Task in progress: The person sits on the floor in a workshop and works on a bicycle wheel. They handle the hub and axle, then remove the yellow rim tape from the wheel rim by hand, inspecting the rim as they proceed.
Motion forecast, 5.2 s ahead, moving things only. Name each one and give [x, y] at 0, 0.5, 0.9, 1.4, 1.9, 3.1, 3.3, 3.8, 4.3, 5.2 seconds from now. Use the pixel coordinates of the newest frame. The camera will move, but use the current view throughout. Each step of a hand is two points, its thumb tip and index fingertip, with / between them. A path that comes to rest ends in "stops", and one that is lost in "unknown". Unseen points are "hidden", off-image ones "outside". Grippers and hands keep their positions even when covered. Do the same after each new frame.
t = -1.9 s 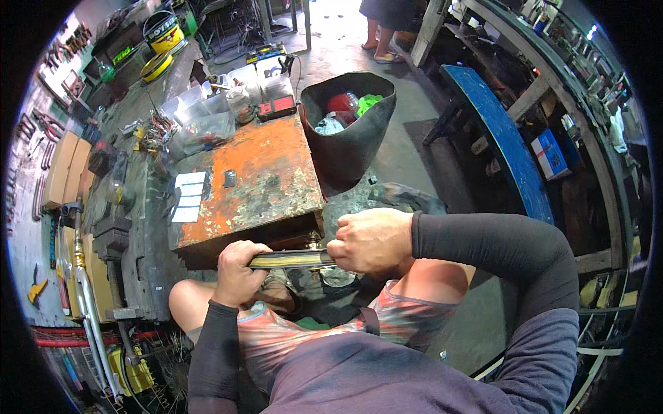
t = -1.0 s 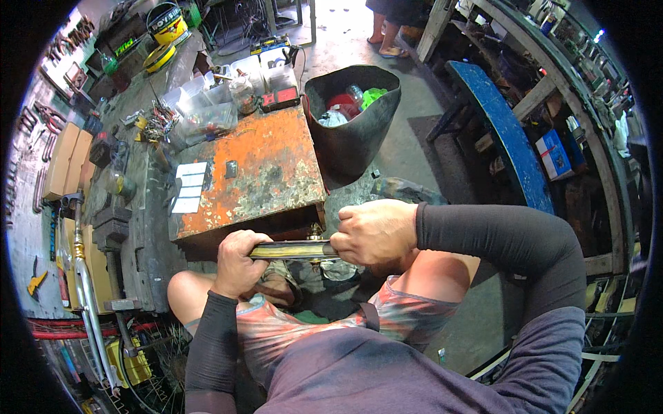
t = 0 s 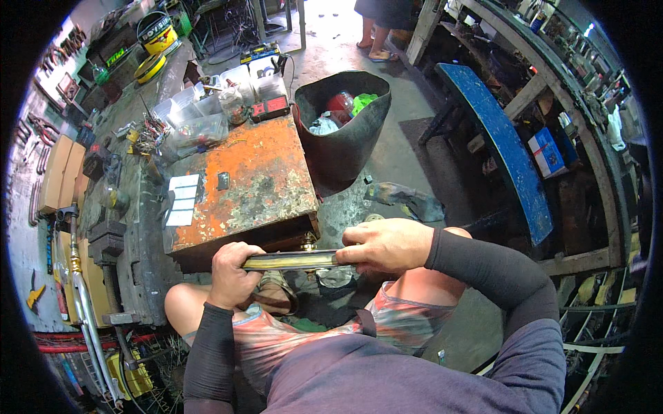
left hand: [260, 264]/[261, 257] [260, 264]/[262, 256] [261, 262]/[262, 255] [260, 263]/[261, 255] [261, 265]/[263, 252] [264, 262]/[261, 253] [261, 264]/[260, 253] [261, 264]/[259, 253] [261, 263]/[256, 254] [273, 271]/[264, 256]
right hand: [361, 273]/[339, 261] [364, 259]/[341, 249] [359, 261]/[355, 255] [347, 260]/[342, 253] [357, 260]/[356, 254] [357, 271]/[343, 260] [358, 265]/[342, 253] [363, 260]/[347, 256] [349, 263]/[344, 256] [368, 254]/[354, 233]

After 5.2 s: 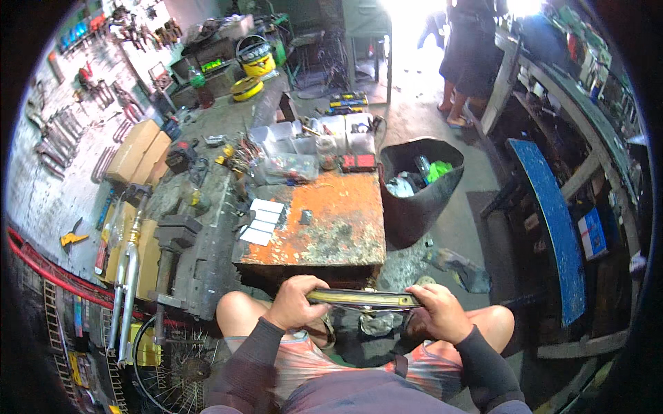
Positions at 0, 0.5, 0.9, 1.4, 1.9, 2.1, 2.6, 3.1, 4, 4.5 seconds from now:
spoked bicycle wheel with black rim and gold hub: [365, 303] [372, 309] [380, 303] [384, 306] [378, 305] [379, 304] [388, 303] [389, 293] stops
yellow rim tape: [363, 299] [382, 302] [393, 287] [383, 296] [382, 293] [389, 291] [395, 287] [389, 267] [386, 268] [393, 267]
left hand: [329, 306]/[326, 292] [367, 308]/[373, 295] [369, 299]/[385, 279] [364, 308]/[378, 295] [363, 303]/[373, 290] [361, 304]/[370, 291] [341, 308]/[352, 301] [333, 287]/[345, 286] [334, 285]/[343, 284] [330, 285]/[340, 283]
right hand: [415, 310]/[409, 290] [402, 301]/[388, 286] [403, 292]/[398, 269] [394, 300]/[390, 283] [393, 299]/[390, 279] [403, 291]/[410, 256] [439, 275]/[448, 264] [441, 264]/[441, 256] [441, 267]/[441, 255] [467, 252]/[464, 245]

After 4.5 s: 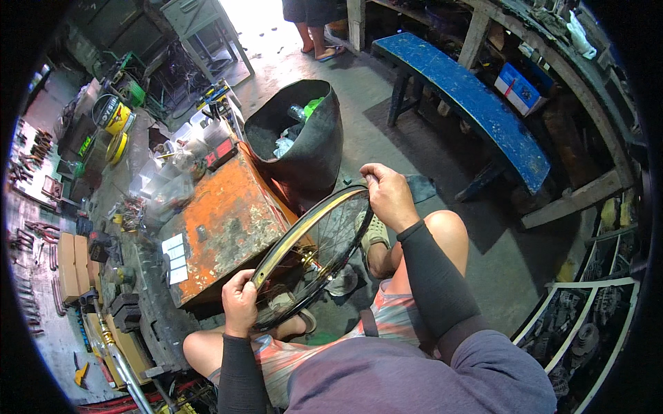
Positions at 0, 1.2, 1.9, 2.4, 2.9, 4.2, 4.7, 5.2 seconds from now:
yellow rim tape: [296, 233] [295, 235] [294, 236] [293, 236] [294, 237] [298, 252] stops
left hand: [251, 282]/[261, 274] [251, 280]/[258, 275] [251, 281]/[259, 275] [250, 282]/[259, 275] [251, 281]/[259, 275] [291, 295]/[280, 282] stops
right hand: [368, 176]/[362, 170] [351, 189]/[349, 185] [349, 191]/[348, 186] [348, 191]/[346, 187] [346, 194]/[345, 190] [337, 269]/[339, 278] [337, 269]/[340, 279] [335, 269]/[335, 278]

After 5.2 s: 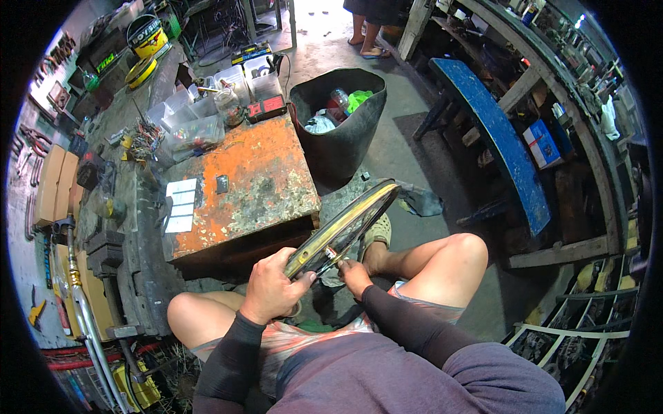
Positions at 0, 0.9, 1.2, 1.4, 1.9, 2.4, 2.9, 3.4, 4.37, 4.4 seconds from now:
spoked bicycle wheel with black rim and gold hub: [329, 247] [330, 246] [329, 246] [330, 246] [331, 248] [334, 250] [330, 249] [342, 275] [351, 287] [350, 287]
yellow rim tape: [334, 229] [336, 227] [335, 227] [338, 225] [325, 219] [326, 220] [326, 222] [377, 280] [387, 312] [386, 311]
left hand: [312, 274]/[301, 257] [312, 276]/[301, 259] [312, 274]/[300, 259] [312, 274]/[302, 259] [301, 263]/[292, 255] [302, 265]/[293, 254] [305, 267]/[296, 255] [352, 305]/[349, 286] [365, 329]/[362, 317] [365, 328]/[362, 317]
right hand: [338, 259]/[335, 267] [338, 259]/[332, 268] [338, 258]/[332, 268] [335, 259]/[331, 267] [336, 293]/[339, 291] [337, 297]/[339, 293] [335, 289]/[341, 284] [421, 234]/[423, 235] [359, 244]/[347, 241] [357, 241]/[345, 240]

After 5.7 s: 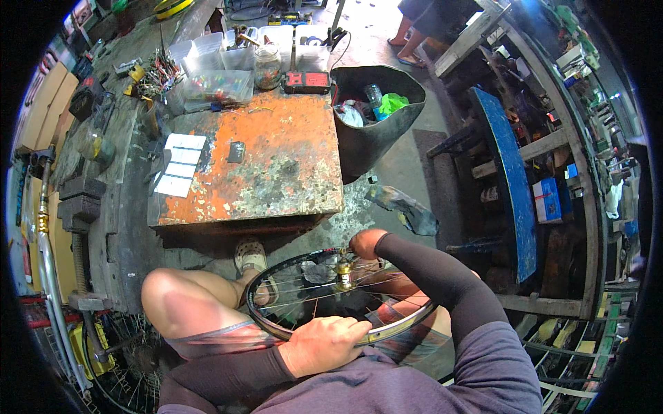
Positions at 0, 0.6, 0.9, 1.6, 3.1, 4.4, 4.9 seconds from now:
spoked bicycle wheel with black rim and gold hub: [343, 292] [344, 291] [345, 289] [360, 283] [370, 270] [378, 266] [382, 262]
yellow rim tape: [387, 332] [388, 333] [389, 328] [373, 289] [375, 257] [363, 250] [365, 247]
left hand: [361, 345]/[365, 330] [360, 346]/[365, 330] [360, 343]/[366, 324] [344, 307]/[349, 286] [309, 285]/[322, 275] [309, 286]/[328, 272] [315, 277]/[326, 266]
right hand: [360, 251]/[360, 250] [365, 229]/[368, 224] [403, 225]/[402, 213] [422, 250]/[418, 249] [402, 223]/[398, 222] [390, 217]/[386, 225] [398, 214]/[395, 220]

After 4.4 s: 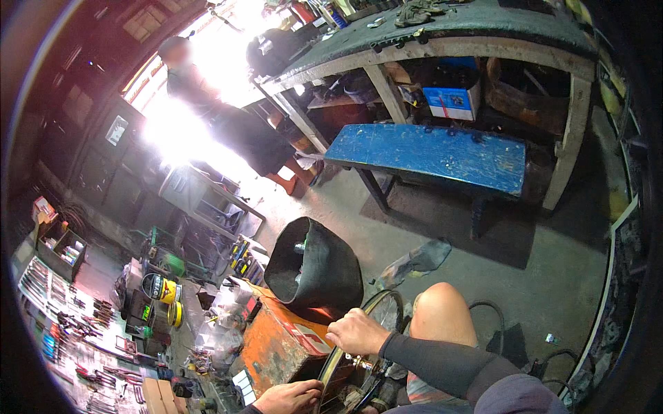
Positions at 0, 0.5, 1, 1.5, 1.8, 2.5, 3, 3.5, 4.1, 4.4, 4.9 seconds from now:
spoked bicycle wheel with black rim and gold hub: [357, 362] [355, 359] [345, 367] [335, 380] [336, 376] [330, 377] [329, 375] [330, 375] [329, 381] stops
yellow rim tape: [331, 365] [330, 363] [331, 364] [322, 383] [318, 377] [310, 375] [307, 367] [307, 372] [315, 376] stops
left hand: [314, 404]/[319, 391] [314, 397]/[316, 389] [315, 391]/[314, 386] [319, 387]/[315, 385] [316, 382]/[313, 380] [315, 380]/[310, 372] [309, 379]/[305, 379] [308, 380]/[305, 374] [312, 387]/[309, 374] [316, 392]/[315, 381] [307, 387]/[306, 371]
right hand: [326, 337]/[339, 337] [329, 331]/[339, 331] [331, 327]/[335, 327] [327, 380]/[323, 374] [326, 374]/[326, 370] [321, 378]/[319, 371] [326, 370]/[302, 357] [315, 373]/[312, 363] [331, 366]/[322, 363] [332, 371]/[324, 368] [326, 373]/[322, 369]

